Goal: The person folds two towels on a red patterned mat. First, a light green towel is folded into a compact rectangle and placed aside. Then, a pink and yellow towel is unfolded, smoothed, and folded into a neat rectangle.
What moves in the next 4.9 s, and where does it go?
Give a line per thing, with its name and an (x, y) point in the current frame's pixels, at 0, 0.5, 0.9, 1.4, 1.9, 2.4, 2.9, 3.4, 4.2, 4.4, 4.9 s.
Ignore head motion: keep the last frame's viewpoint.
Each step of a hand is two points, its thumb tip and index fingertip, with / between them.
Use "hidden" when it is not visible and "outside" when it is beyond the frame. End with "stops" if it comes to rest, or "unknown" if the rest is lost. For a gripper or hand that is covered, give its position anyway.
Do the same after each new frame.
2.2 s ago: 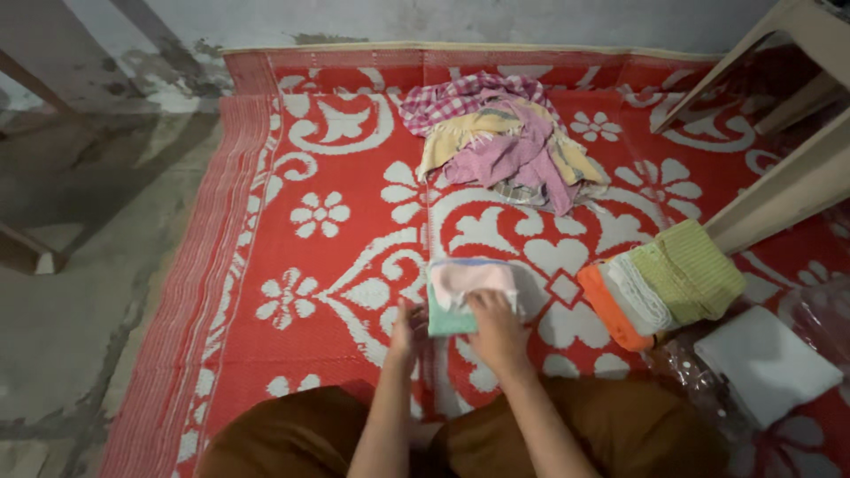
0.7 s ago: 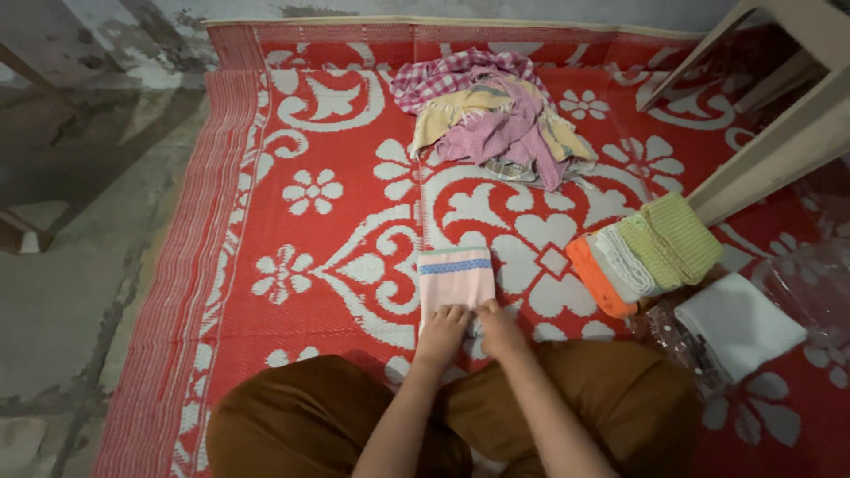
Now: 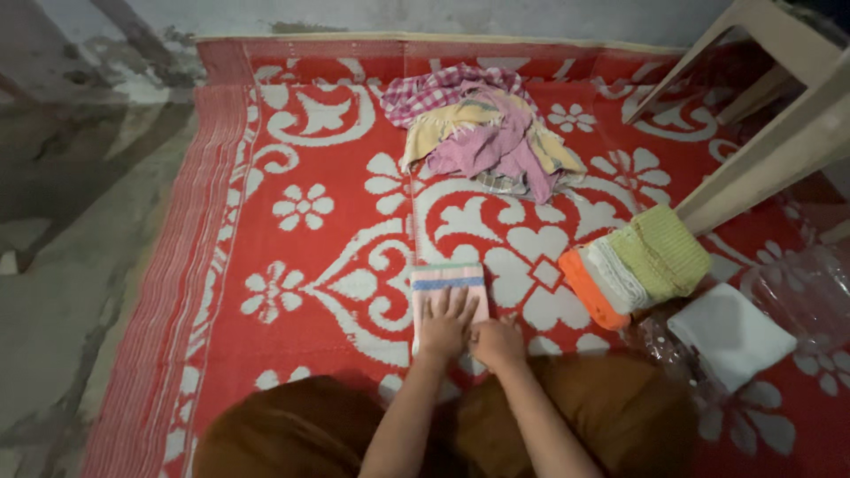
light green towel with pale pink, blue-striped end: (449, 303) (450, 295) (448, 305) (444, 300) (452, 304) (455, 294) (486, 295) (488, 298) (533, 246) (535, 241) (548, 222)
left hand: (473, 326)/(477, 294) (472, 362)/(472, 330) (425, 305)/(413, 295) (437, 307)/(421, 283) (447, 316)/(409, 300) (427, 288)/(433, 287) (456, 313)/(462, 279) (442, 279)/(428, 262) (490, 248)/(473, 266) (524, 262)/(476, 255) (524, 239)/(494, 222)
right hand: (475, 340)/(476, 335) (446, 301)/(455, 273) (482, 294)/(490, 288) (472, 293)/(479, 267) (470, 301)/(498, 298) (482, 303)/(475, 307) (504, 308)/(509, 258) (521, 279)/(525, 254) (702, 226)/(713, 223) (642, 235)/(682, 223) (594, 276)/(647, 226)

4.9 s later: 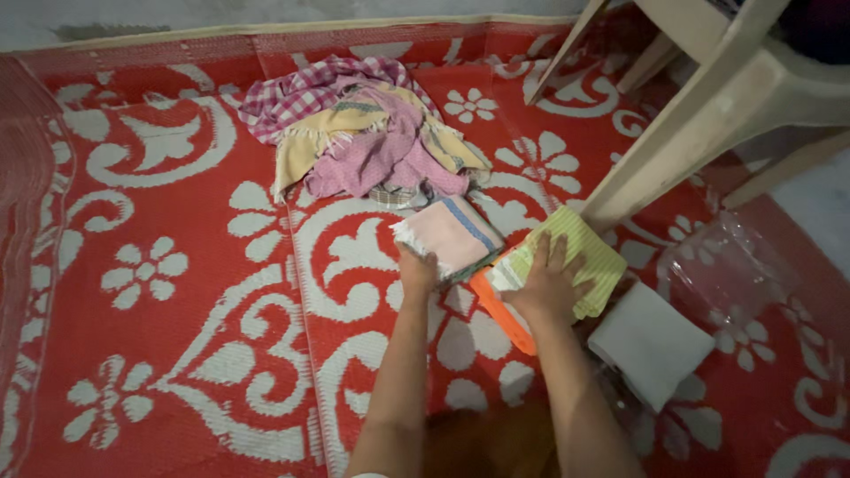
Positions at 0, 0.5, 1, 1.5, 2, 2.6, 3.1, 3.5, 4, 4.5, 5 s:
pink and yellow fringed towel: (379, 145) (379, 145) (379, 145) (373, 135) (221, 323) (203, 355) (253, 356) (234, 339) (226, 339) stops
left hand: (433, 254)/(398, 239) (383, 319)/(365, 289) (376, 406)/(344, 329) (361, 368)/(353, 325) outside/(368, 465) (278, 433)/(282, 408) (158, 396)/(161, 387) (293, 396)/(310, 368) (278, 395)/(298, 377) (256, 382)/(261, 392) (199, 387)/(220, 384)
right hand: (501, 299)/(547, 235) (506, 293)/(551, 233) (444, 235)/(452, 209) (429, 123)/(429, 110) (313, 421)/(285, 441) (340, 379)/(316, 380) (449, 291)/(438, 285) (336, 374)/(333, 336) (333, 358)/(327, 355) (307, 397)/(310, 394) (319, 392)/(323, 394)

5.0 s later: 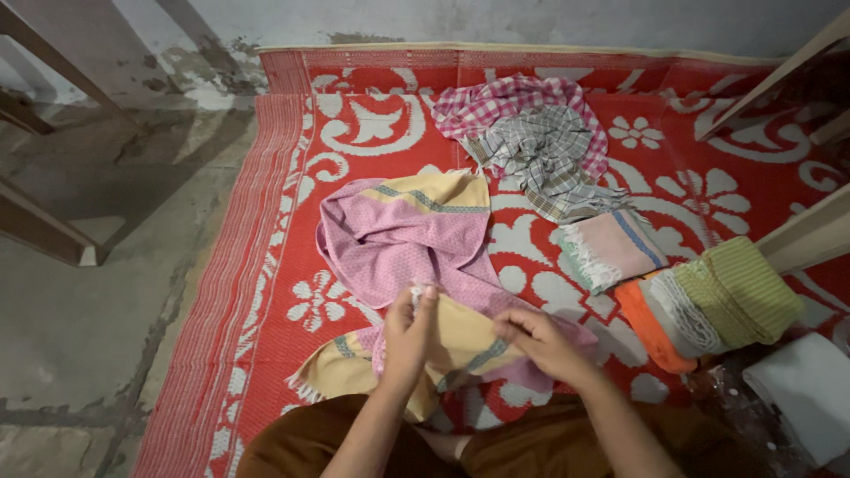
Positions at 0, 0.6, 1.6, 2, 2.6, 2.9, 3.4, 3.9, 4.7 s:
pink and yellow fringed towel: (417, 276) (424, 292) (407, 272) (407, 272) (416, 283) (416, 297) (427, 312) (436, 292) (436, 301)
left hand: (429, 290)/(437, 295) (334, 269)/(346, 266) (458, 329)/(453, 312) (448, 334)/(455, 326) (398, 375)/(389, 377) (253, 390)/(275, 400) (268, 275)/(287, 273) (438, 321)/(447, 302) (417, 346)/(422, 358)
right hand: (498, 329)/(494, 334) (546, 302)/(539, 302) (507, 334)/(503, 343) (503, 341)/(492, 328) (536, 300)/(531, 279) (560, 287)/(554, 268) (585, 292)/(570, 295) (506, 326)/(495, 331) (529, 312)/(522, 298)

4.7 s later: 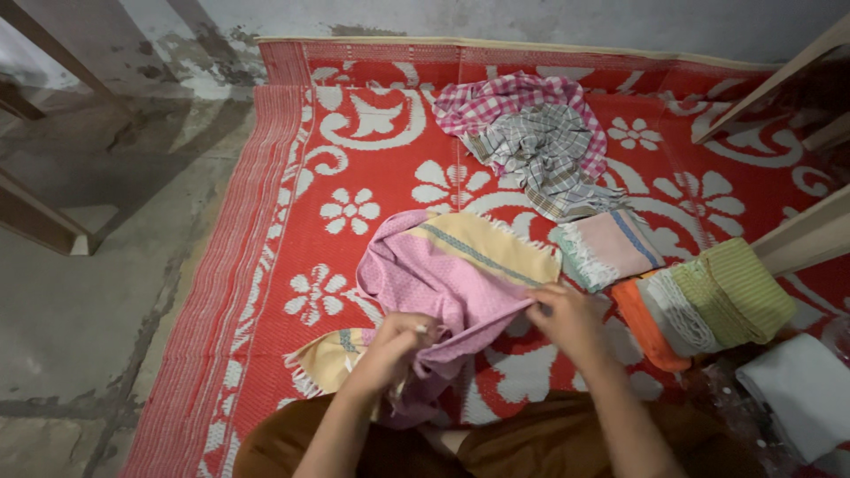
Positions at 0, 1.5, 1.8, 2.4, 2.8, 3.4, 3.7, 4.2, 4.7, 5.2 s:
pink and yellow fringed towel: (440, 295) (472, 315) (474, 314) (441, 304) (432, 309) (429, 309) (431, 309) (432, 308) (463, 320) (464, 329)
left hand: (421, 339)/(426, 351) (344, 289)/(332, 267) (338, 274)/(330, 272) (465, 306)/(471, 303) (470, 317)/(479, 322) (475, 330)/(485, 332) (479, 334)/(487, 337) (487, 338)/(479, 318) (496, 358)/(499, 342) (550, 333)/(523, 329)
right hand: (531, 307)/(524, 293) (627, 299)/(636, 296) (630, 284)/(624, 270) (529, 329)/(528, 305) (511, 322)/(500, 312) (499, 329)/(494, 317) (493, 331)/(495, 320) (510, 313)/(513, 304) (544, 261)/(548, 248) (562, 240)/(573, 220)

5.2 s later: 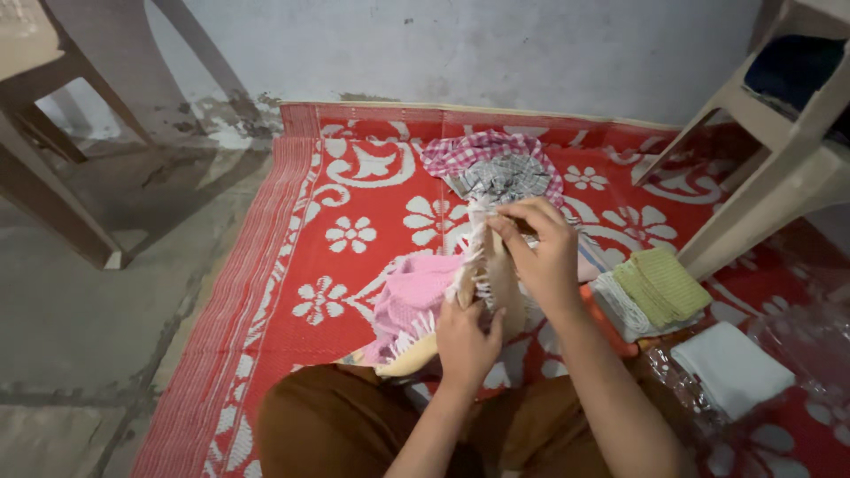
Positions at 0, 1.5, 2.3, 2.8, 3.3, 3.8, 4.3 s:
pink and yellow fringed towel: (436, 300) (511, 286) (496, 274) (451, 363) (458, 360) (450, 341) (449, 349)
left hand: (503, 313)/(484, 313) (434, 339)/(430, 341) (420, 218)/(406, 215) (468, 342)/(472, 332) (454, 364)/(453, 338) (426, 305)/(409, 307) (395, 317)/(398, 310)
right hand: (493, 223)/(500, 211) (598, 127)/(605, 122) (727, 152)/(734, 147) (473, 345)/(473, 320) (495, 325)/(507, 338) (513, 313)/(518, 331) (515, 307)/(521, 321)

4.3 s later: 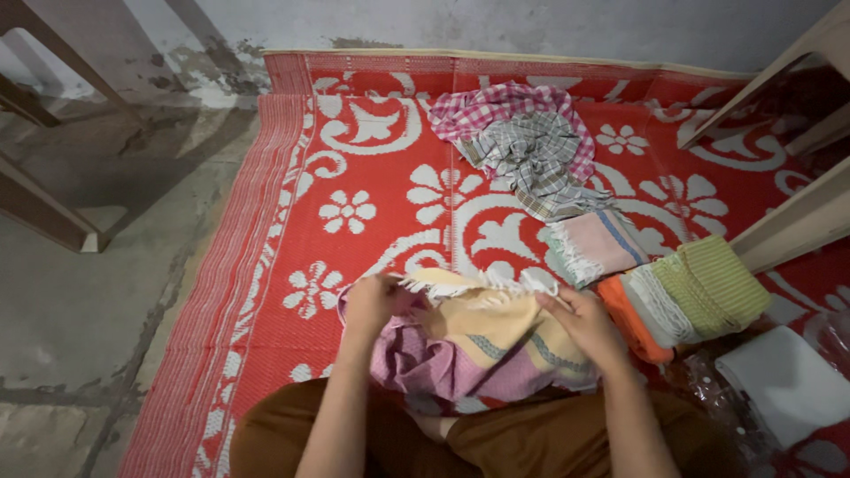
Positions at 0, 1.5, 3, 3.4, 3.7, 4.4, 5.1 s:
left hand: (397, 300)/(400, 291) (439, 312)/(441, 298) (489, 324)/(492, 309) (493, 317)/(492, 307) (494, 313)/(493, 305) (502, 315)/(504, 305) (500, 313)/(507, 305)
right hand: (537, 297)/(543, 311) (550, 295)/(541, 304) (506, 305)/(512, 293) (500, 335)/(511, 318) (506, 329)/(507, 317) (521, 314)/(525, 305) (517, 317)/(517, 305)

